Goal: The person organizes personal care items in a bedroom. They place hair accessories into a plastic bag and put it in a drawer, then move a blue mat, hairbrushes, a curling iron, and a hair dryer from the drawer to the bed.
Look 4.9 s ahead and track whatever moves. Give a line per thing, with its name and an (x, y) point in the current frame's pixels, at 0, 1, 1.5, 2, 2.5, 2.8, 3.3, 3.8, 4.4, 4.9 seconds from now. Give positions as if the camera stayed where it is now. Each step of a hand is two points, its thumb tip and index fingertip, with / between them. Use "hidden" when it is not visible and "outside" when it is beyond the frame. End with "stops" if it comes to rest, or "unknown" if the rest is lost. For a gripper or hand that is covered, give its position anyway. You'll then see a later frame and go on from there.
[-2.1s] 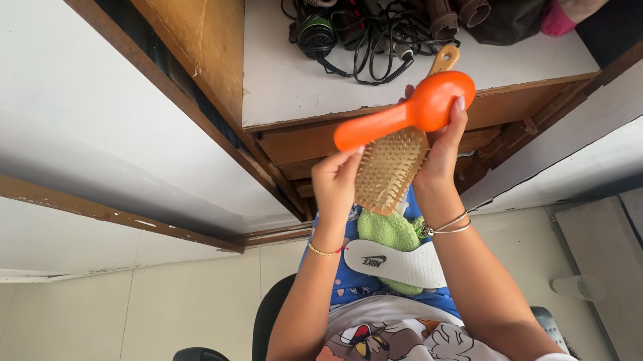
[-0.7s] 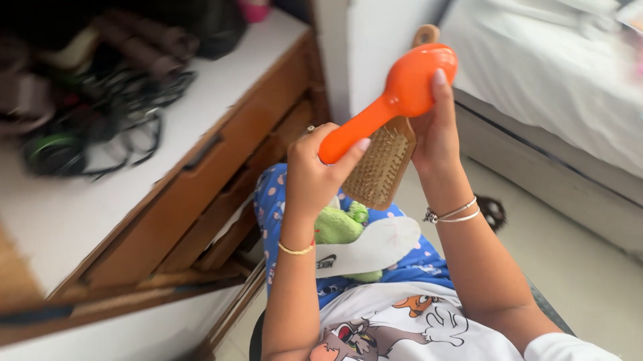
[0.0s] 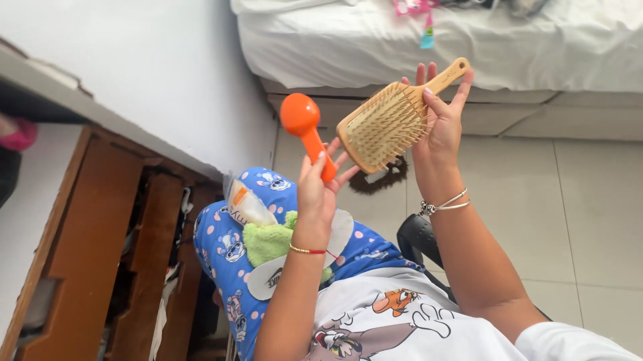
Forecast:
orange hairbrush with purple bristles: (308, 135) (340, 111) (322, 99) (303, 63) (87, 253) outside outside outside outside outside
wooden paddle hairbrush: (400, 115) (426, 94) outside outside hidden hidden hidden hidden hidden hidden
left hand: (321, 153)/(326, 146) (354, 138)/(353, 123) (336, 131)/(335, 116) (316, 98)/(314, 85) (155, 261)/(145, 252) outside outside outside outside outside
right hand: (424, 91)/(468, 73) (480, 122)/(467, 108) outside (324, 49)/(317, 33) (82, 281)/(69, 275) outside outside outside outside outside

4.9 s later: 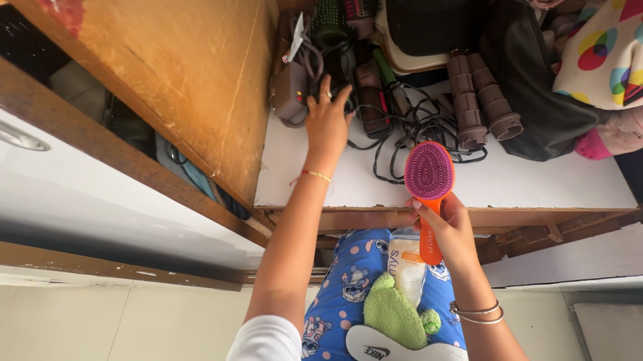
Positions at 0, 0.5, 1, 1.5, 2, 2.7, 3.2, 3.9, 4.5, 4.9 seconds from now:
orange hairbrush with purple bristles: (430, 199) (504, 193) (537, 173) (538, 178) stops
green and silver curling iron with cord: (392, 82) (392, 82) (392, 82) (392, 82) (392, 82) (385, 81) (380, 103) (491, 353) outside outside
left hand: (350, 119)/(349, 93) (356, 155)/(353, 126) (356, 142)/(351, 150) (356, 120)/(358, 83) (363, 139)/(370, 94) (426, 112)/(408, 110) (391, 166)/(399, 134) (421, 354)/(443, 327) (403, 354)/(410, 303) outside/(446, 358)
right hand: (412, 204)/(413, 191) (483, 200)/(495, 182) (529, 188)/(567, 157) (490, 189)/(479, 178) (391, 154)/(432, 104) (447, 156)/(478, 118) (470, 166)/(464, 166) (474, 311)/(461, 298) outside (565, 351)/(574, 319)

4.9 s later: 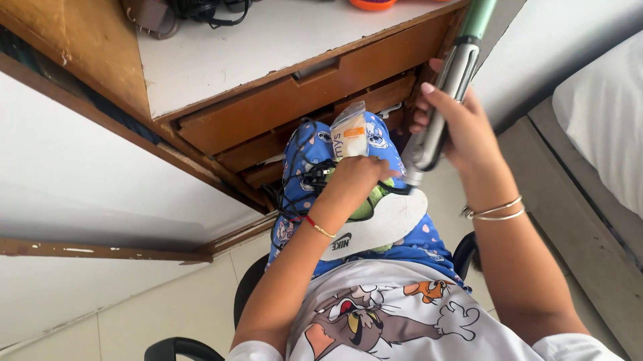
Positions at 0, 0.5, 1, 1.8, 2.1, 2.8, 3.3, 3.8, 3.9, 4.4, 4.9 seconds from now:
green and silver curling iron with cord: (459, 68) (442, 108) (431, 331) outside (494, 256) (508, 231) (593, 207) (466, 248) (489, 228) (496, 348) (511, 263)
left hand: (397, 176)/(374, 177) (381, 175)/(340, 165) (376, 243)/(349, 247) (372, 278)/(382, 254) (382, 276)/(404, 268) (357, 265)/(366, 267) (322, 290)/(319, 302) (439, 272)/(433, 237) (434, 272)/(424, 257) (437, 283)/(407, 277) (418, 250)/(440, 237)
right hand: (426, 87)/(431, 69) (439, 155)/(441, 112) (466, 332)/(444, 293) outside/(462, 351) (524, 272)/(489, 225) (541, 254)/(516, 209) (560, 226)/(607, 182) (466, 268)/(484, 219) (504, 250)/(500, 206) (475, 347)/(460, 315) (538, 256)/(504, 237)

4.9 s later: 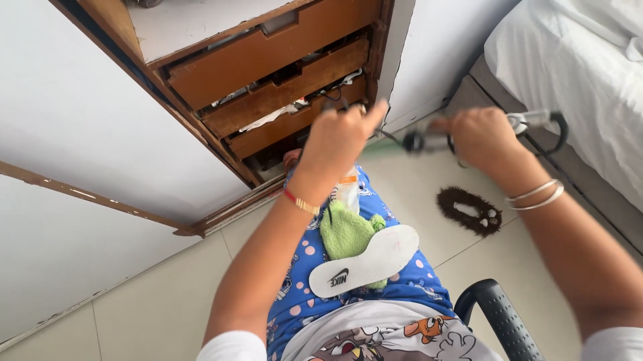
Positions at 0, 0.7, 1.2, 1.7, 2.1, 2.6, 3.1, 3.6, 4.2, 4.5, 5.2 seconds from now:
green and silver curling iron with cord: (442, 138) (443, 111) (411, 140) (514, 66) (496, 81) (442, 93) (431, 148) (493, 83) (591, 67) (443, 96) (519, 82)
left hand: (368, 129)/(381, 109) (364, 147)/(379, 135) (384, 131)/(378, 130) (344, 145)/(356, 136) (308, 144)/(309, 142) (387, 157)/(387, 150) (401, 146)/(378, 150) (379, 178)/(368, 175) (281, 168)/(271, 165) (453, 142)/(448, 99) (462, 151)/(467, 143)
right hand: (464, 136)/(439, 128) (462, 138)/(452, 98) (412, 163)/(404, 136) (467, 101)/(493, 72) (457, 114)/(478, 91) (441, 135)/(450, 88) (434, 172)/(416, 139) (456, 110)/(490, 79) (533, 101)/(558, 89) (424, 144)/(436, 102) (525, 123)/(553, 96)

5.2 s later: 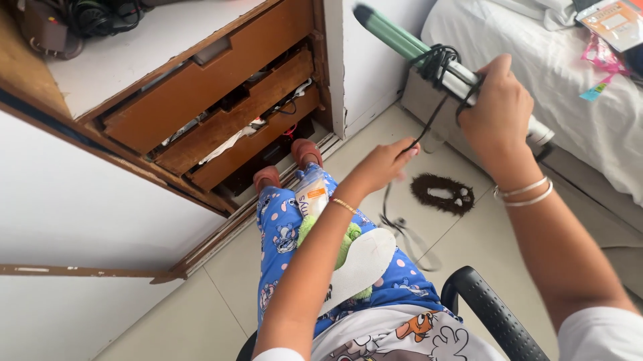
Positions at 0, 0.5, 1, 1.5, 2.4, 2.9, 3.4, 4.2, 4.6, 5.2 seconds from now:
green and silver curling iron with cord: (449, 74) (456, 154) (479, 136) (508, 127) (559, 189) (488, 140) (499, 194) (491, 196) (501, 187) (490, 145)
left hand: (412, 149)/(417, 139) (442, 132)/(415, 148) (427, 131)/(424, 130) (451, 175)/(458, 172) (332, 109)/(331, 114) (476, 175)/(476, 174) (479, 170)/(454, 181) (478, 159)/(454, 169) (457, 162)/(433, 155) (457, 157)/(452, 157)
right hand: (464, 111)/(482, 82) (498, 156)/(473, 138) (503, 145)/(493, 125) (493, 167)/(518, 149) (565, 207)/(569, 178) (497, 170)/(503, 133) (525, 210)/(498, 180) (519, 209)/(491, 186) (542, 200)/(504, 179) (503, 168)/(502, 142)

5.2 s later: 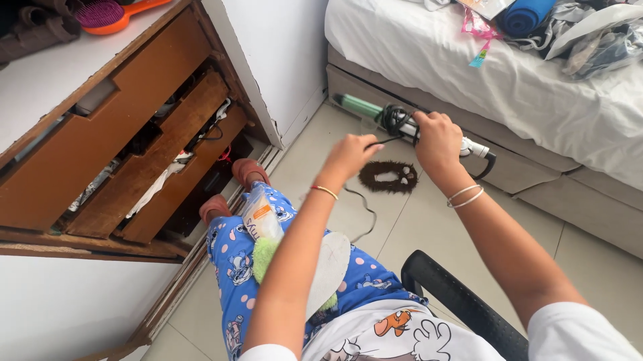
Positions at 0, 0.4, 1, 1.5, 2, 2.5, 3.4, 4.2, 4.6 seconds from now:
green and silver curling iron with cord: (407, 125) (397, 174) (398, 155) (382, 128) (390, 146) (385, 142) (395, 147) (304, 133) (184, 112)
left hand: (378, 145)/(375, 145) (361, 145)/(345, 159) (368, 142)/(348, 145) (362, 145)/(364, 150) (355, 138)/(355, 151) (350, 147)/(345, 143) (351, 134)/(346, 132) (312, 127)/(295, 125) (176, 111)/(162, 110)
right hand: (423, 143)/(415, 120) (420, 177)/(393, 162) (425, 154)/(400, 149) (400, 148)/(392, 123) (394, 167)/(388, 151) (411, 146)/(390, 134) (420, 158)/(403, 140) (324, 171)/(318, 133) (205, 168)/(206, 148)

